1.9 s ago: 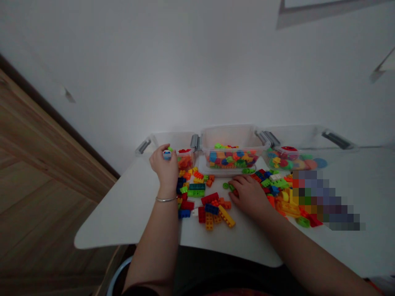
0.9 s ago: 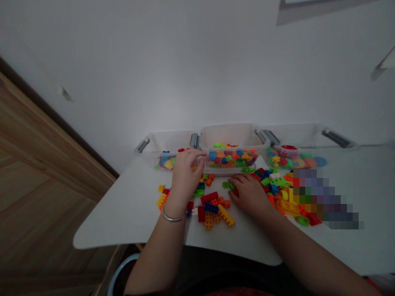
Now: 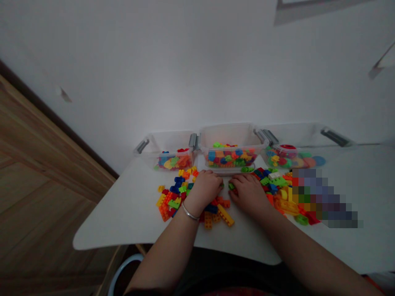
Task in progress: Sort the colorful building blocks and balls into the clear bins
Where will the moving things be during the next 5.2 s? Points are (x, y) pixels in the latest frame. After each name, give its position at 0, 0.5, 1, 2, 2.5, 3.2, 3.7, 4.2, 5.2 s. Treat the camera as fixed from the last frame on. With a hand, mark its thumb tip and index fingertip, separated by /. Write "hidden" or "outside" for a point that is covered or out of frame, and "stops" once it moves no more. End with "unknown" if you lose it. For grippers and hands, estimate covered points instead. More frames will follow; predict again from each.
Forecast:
small lime green block: (231, 186) (231, 186) (231, 186) (231, 186) (231, 186) (231, 187) (248, 158) (243, 134) hidden
left hand: (221, 186)/(220, 187) (222, 187)/(220, 185) (209, 164)/(213, 159) (174, 153)/(170, 144) (200, 166)/(201, 157) (217, 187)/(220, 185) (215, 184)/(216, 186) (215, 185)/(216, 189) (214, 184)/(213, 193)
right hand: (232, 190)/(230, 183) (232, 190)/(230, 183) (231, 190)/(229, 183) (231, 190)/(229, 182) (232, 189)/(231, 179) (232, 189)/(230, 184) (248, 162)/(249, 156) (243, 136)/(245, 135) (241, 194)/(236, 189)

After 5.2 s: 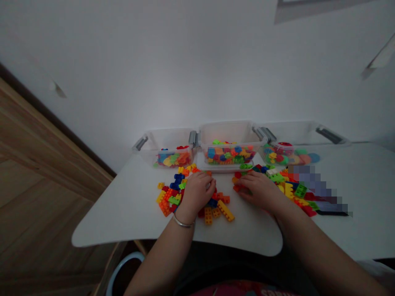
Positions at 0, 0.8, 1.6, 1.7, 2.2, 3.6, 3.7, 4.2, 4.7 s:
small orange block: (236, 188) (236, 178) (239, 134) (241, 133) hidden hidden hidden hidden hidden
small lime green disc: hidden hidden hidden hidden hidden hidden hidden (264, 180) (243, 173)
left hand: (214, 180)/(212, 189) (214, 180)/(212, 188) (211, 183)/(215, 184) (211, 184)/(216, 182) (212, 183)/(215, 183) (213, 182)/(216, 183) (212, 182)/(216, 184) (213, 182)/(216, 184) (214, 178)/(217, 178)
right hand: (239, 189)/(234, 185) (238, 180)/(236, 176) (239, 136)/(240, 134) (239, 136)/(240, 134) (242, 134)/(243, 130) (250, 176)/(249, 176) (251, 175)/(250, 174) (259, 182)/(255, 178) (245, 176)/(243, 173)

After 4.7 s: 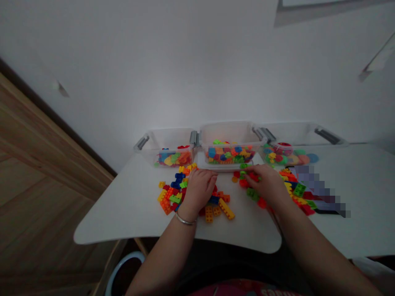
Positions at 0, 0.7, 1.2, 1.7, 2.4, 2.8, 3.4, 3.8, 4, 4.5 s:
small lime green disc: (243, 173) (229, 185) (174, 147) hidden hidden hidden hidden hidden hidden hidden
small yellow-orange disc: (235, 179) hidden hidden hidden (237, 180) (236, 179) (233, 184) (234, 182) (233, 182) (219, 170)
left hand: (215, 177)/(218, 177) (225, 188)/(226, 186) (174, 149)/(173, 149) (174, 147)/(173, 146) (204, 162)/(205, 156) (215, 175)/(214, 174) (219, 181)/(219, 180) (228, 185)/(227, 185) (229, 185)/(230, 185) (217, 172)/(217, 172)
right hand: (246, 175)/(244, 172) (230, 187)/(230, 185) (235, 185)/(232, 184) (235, 187)/(231, 186) (238, 182)/(234, 177) (238, 183)/(234, 178) (235, 184)/(234, 185) (235, 184)/(233, 179) (234, 184)/(231, 179) (239, 182)/(237, 177)

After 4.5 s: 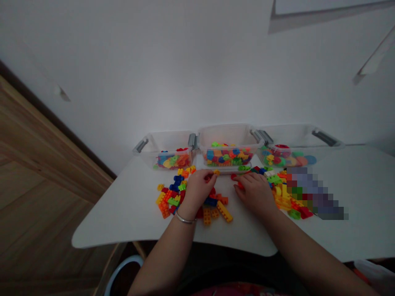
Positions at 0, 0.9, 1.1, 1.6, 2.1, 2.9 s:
small yellow-orange disc: (217, 173) (172, 148) hidden hidden hidden hidden
small red disc: (234, 176) (234, 176) (234, 176) (234, 176) (232, 178) (231, 185)
left hand: (215, 174)/(215, 175) (174, 149)/(173, 151) (174, 149)/(173, 150) (194, 157)/(189, 145) (226, 186)/(227, 181) (233, 190)/(230, 185)

